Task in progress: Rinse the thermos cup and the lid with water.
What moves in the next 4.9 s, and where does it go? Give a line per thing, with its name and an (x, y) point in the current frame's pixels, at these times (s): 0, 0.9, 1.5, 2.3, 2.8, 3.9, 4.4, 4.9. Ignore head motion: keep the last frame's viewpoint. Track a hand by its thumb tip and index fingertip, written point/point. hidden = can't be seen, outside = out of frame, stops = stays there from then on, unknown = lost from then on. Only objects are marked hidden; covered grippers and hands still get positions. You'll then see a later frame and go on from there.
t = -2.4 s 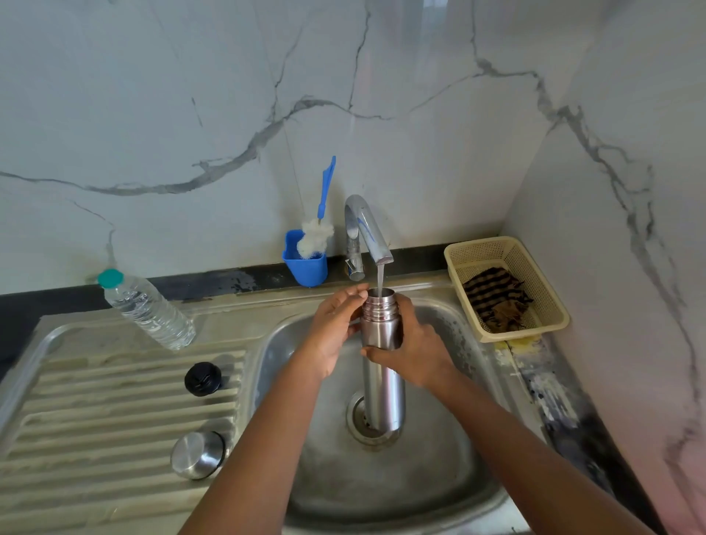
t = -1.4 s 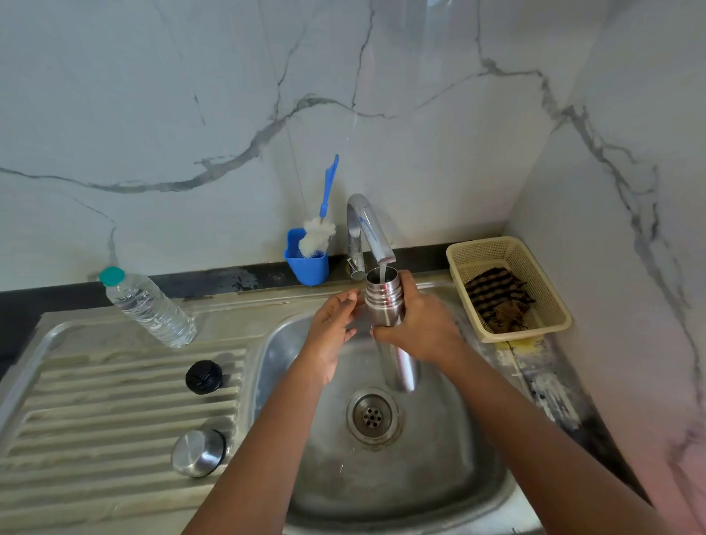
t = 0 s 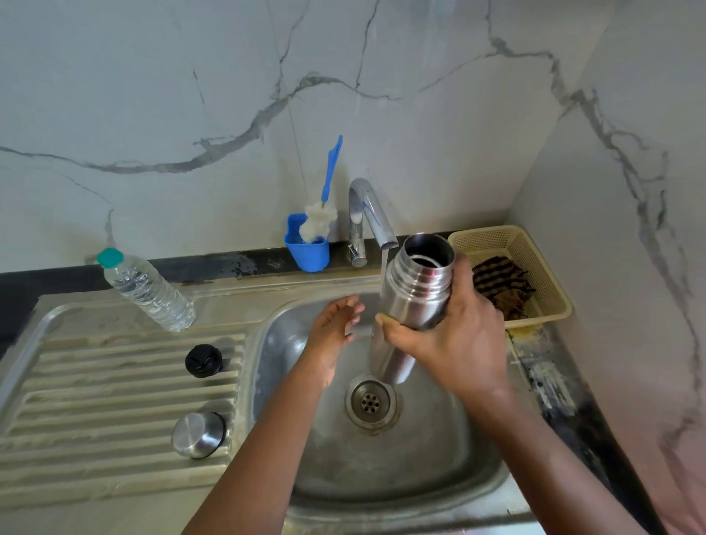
stainless steel thermos flask: (408, 309) (388, 403) (412, 408) (385, 329) (355, 305) (402, 325) (379, 314) (347, 297)
left hand: (350, 301)/(359, 302) (370, 312)/(377, 309) (385, 331)/(385, 332) (373, 248)/(371, 259) (317, 325)/(332, 331) (406, 278)/(401, 295) (396, 321)/(381, 277) (315, 281)/(307, 283)
right hand: (382, 325)/(431, 261) (393, 358)/(413, 337) (415, 364)/(389, 391) (350, 293)/(382, 261) (363, 283)/(375, 264) (392, 372)/(430, 355) (379, 351)/(392, 312) (358, 302)/(373, 278)

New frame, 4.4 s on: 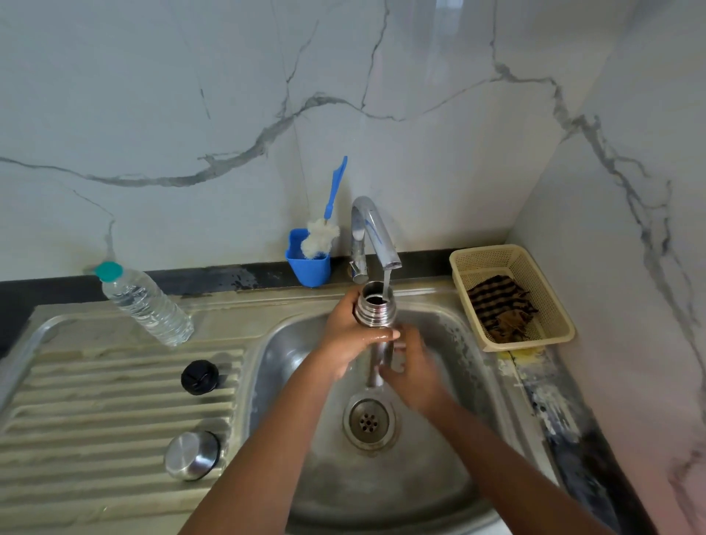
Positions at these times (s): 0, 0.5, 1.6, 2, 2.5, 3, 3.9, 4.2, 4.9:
stainless steel thermos flask: (378, 333) (346, 315) (397, 352) (398, 364) (440, 385) (419, 415) (87, 380) (75, 400) (89, 412)
left hand: (396, 341)/(381, 296) (314, 299)/(306, 300) (414, 321)/(383, 298) (390, 339)/(379, 350) (343, 389)/(336, 388) (299, 408)/(296, 409) (108, 429)/(67, 386) (91, 436)/(49, 405) (109, 445)/(76, 418)
right hand: (377, 371)/(391, 331) (358, 322)/(372, 296) (390, 375)/(417, 316) (396, 396)/(398, 330) (427, 399)/(405, 359) (407, 434)/(386, 398) (74, 436)/(87, 348) (61, 446)/(88, 365) (78, 452)/(98, 382)

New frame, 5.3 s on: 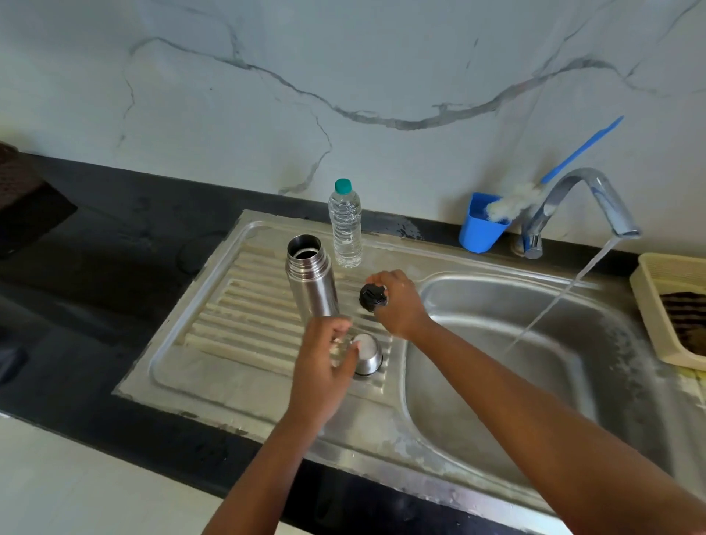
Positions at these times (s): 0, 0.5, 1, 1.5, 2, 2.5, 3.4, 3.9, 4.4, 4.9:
black thermos stopper lid: (373, 297) (373, 295) (471, 293) (575, 293) (577, 286) (582, 291) (569, 275) (584, 278) (584, 284) (587, 284)
left hand: (357, 344)/(350, 322) (385, 331)/(370, 289) (458, 313)/(466, 281) (564, 290)/(564, 284) (586, 274)/(578, 280) (584, 280)/(585, 277) (549, 270)/(577, 296) (578, 261)/(591, 277) (583, 271)/(581, 279) (576, 285)/(578, 270)
right hand: (380, 311)/(369, 283) (381, 309)/(381, 284) (469, 303)/(479, 285) (562, 300)/(579, 285) (569, 286)/(572, 276) (599, 269)/(578, 289) (557, 275)/(563, 269) (568, 282)/(573, 259) (583, 292)/(591, 267) (594, 285)/(604, 269)

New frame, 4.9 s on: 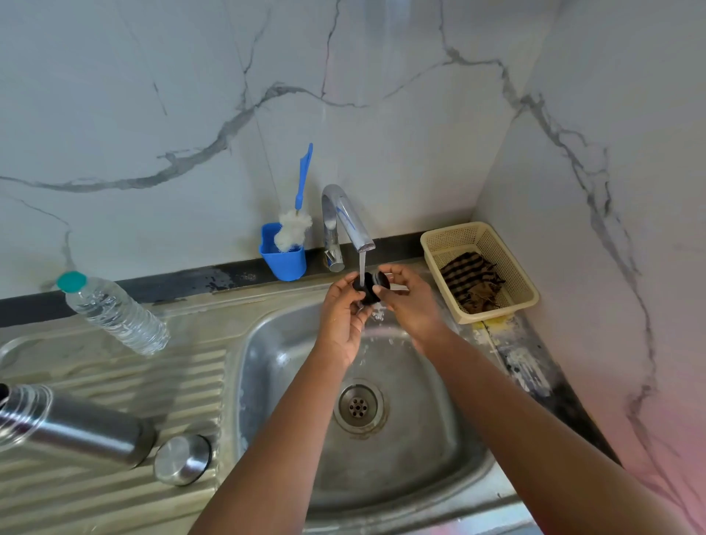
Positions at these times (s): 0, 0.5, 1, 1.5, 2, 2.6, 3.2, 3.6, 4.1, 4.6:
black thermos stopper lid: (372, 288) (359, 291) (380, 283) (372, 291) (363, 284) (359, 276) (373, 283) (365, 281) (402, 348) (376, 405)
left hand: (363, 293)/(362, 278) (342, 288)/(362, 293) (387, 289)/(374, 266) (376, 301)/(373, 287) (348, 281)/(361, 280) (344, 283)/(370, 287) (375, 288)/(362, 270) (367, 286)/(357, 267) (325, 359)/(324, 355) (302, 401)/(301, 390)
right hand: (375, 289)/(379, 270) (352, 268)/(360, 274) (394, 291)/(381, 281) (376, 305)/(372, 289) (359, 294)/(356, 270) (352, 288)/(358, 263) (363, 300)/(376, 275) (358, 294)/(359, 267) (394, 375)/(396, 347) (374, 427)/(368, 382)

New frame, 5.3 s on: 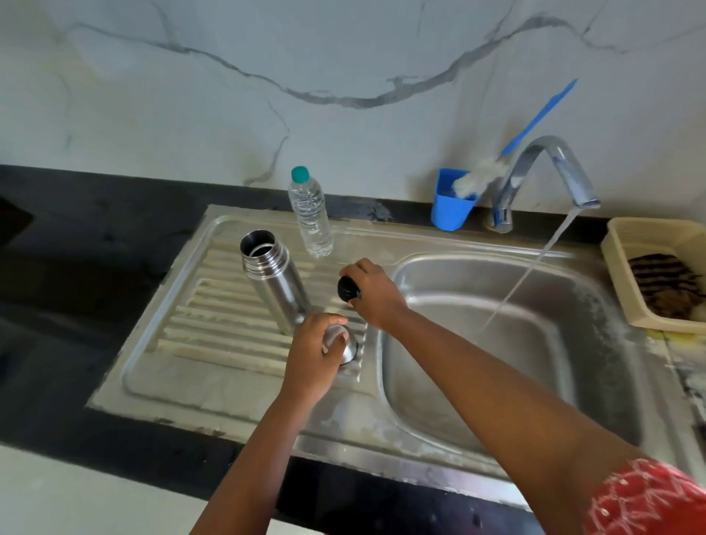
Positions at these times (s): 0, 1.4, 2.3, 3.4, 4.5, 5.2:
steel thermos cup: (341, 344) (452, 296) (531, 267) (529, 254) (550, 264) (522, 247)
left hand: (341, 332)/(345, 320) (467, 315)/(452, 279) (554, 240)/(535, 253) (548, 254)/(538, 235) (571, 254)/(559, 244) (509, 231)/(542, 250)
right hand: (356, 303)/(344, 275) (463, 322)/(469, 293) (537, 284)/(551, 246) (550, 258)/(540, 253) (574, 253)/(565, 259) (534, 267)/(527, 259)

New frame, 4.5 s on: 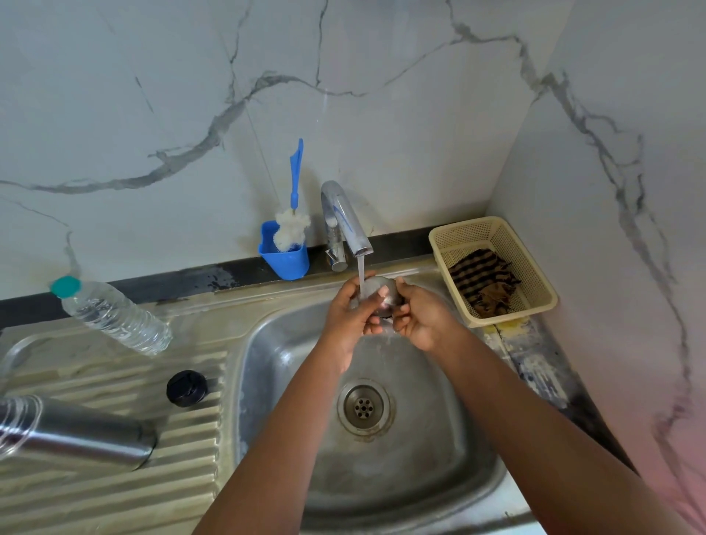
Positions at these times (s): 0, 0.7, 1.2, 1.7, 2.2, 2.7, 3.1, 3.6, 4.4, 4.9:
steel thermos cup: (381, 297) (351, 287) (365, 301) (374, 303) (366, 298) (367, 301) (368, 301) (349, 299) (367, 295) (361, 289)
left hand: (385, 289)/(378, 278) (330, 277)/(366, 287) (369, 306)/(368, 288) (377, 316)/(373, 288) (380, 326)/(354, 288) (369, 292)/(361, 297) (375, 286)/(368, 282) (323, 288)/(354, 292) (356, 277)/(355, 289) (366, 288)/(354, 270)
right hand: (396, 281)/(388, 290) (359, 309)/(352, 303) (372, 318)/(371, 284) (381, 299)/(368, 291) (364, 310)/(358, 283) (370, 286)/(357, 317) (375, 282)/(356, 319) (346, 307)/(354, 285) (364, 287)/(361, 297) (369, 272)/(360, 299)

